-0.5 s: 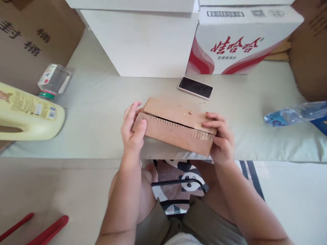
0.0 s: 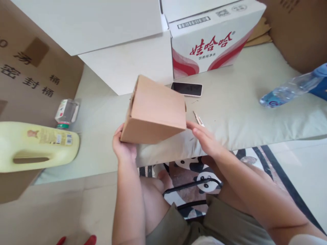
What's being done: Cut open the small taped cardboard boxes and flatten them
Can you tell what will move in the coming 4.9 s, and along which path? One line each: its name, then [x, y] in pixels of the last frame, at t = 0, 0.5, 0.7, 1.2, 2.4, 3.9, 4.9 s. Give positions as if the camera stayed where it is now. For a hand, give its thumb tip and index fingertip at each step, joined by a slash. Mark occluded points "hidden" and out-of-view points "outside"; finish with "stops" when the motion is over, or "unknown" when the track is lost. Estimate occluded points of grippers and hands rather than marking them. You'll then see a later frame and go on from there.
small taped cardboard box: [154, 112] [173, 115] [167, 117] [160, 128] [160, 128] [162, 131] [163, 131]
white utility knife: [199, 120] [199, 121] [199, 121] [199, 122] [216, 148] [214, 151] [219, 149]
left hand: [118, 130]/[124, 126] [173, 144]/[171, 151] [143, 124]/[144, 127] [138, 126]/[134, 120] [139, 126]/[135, 121] [141, 127]/[138, 121] [141, 127]/[138, 121]
right hand: [191, 127]/[178, 122] [197, 122]/[191, 117] [190, 126]/[187, 124] [196, 126]/[196, 119] [186, 143]/[194, 144] [190, 143]/[192, 146] [189, 143]/[193, 146]

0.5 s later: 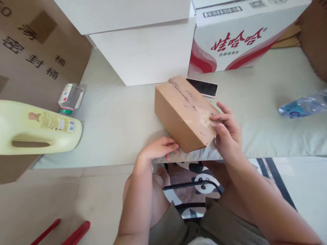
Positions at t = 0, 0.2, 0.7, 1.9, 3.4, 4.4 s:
small taped cardboard box: [186, 114] [181, 116] [170, 126] [171, 126] [172, 129] [173, 129]
white utility knife: [212, 129] [211, 128] [210, 124] [239, 157] [234, 159] [241, 158]
left hand: [182, 145]/[178, 151] [152, 120]/[152, 122] [149, 122]/[144, 114] [150, 122]/[145, 115] [153, 122]/[149, 115] [153, 123]/[148, 116]
right hand: [215, 125]/[208, 119] [207, 129]/[202, 126] [206, 128]/[207, 121] [204, 147]/[212, 149] [207, 147]/[210, 151] [206, 147]/[212, 151]

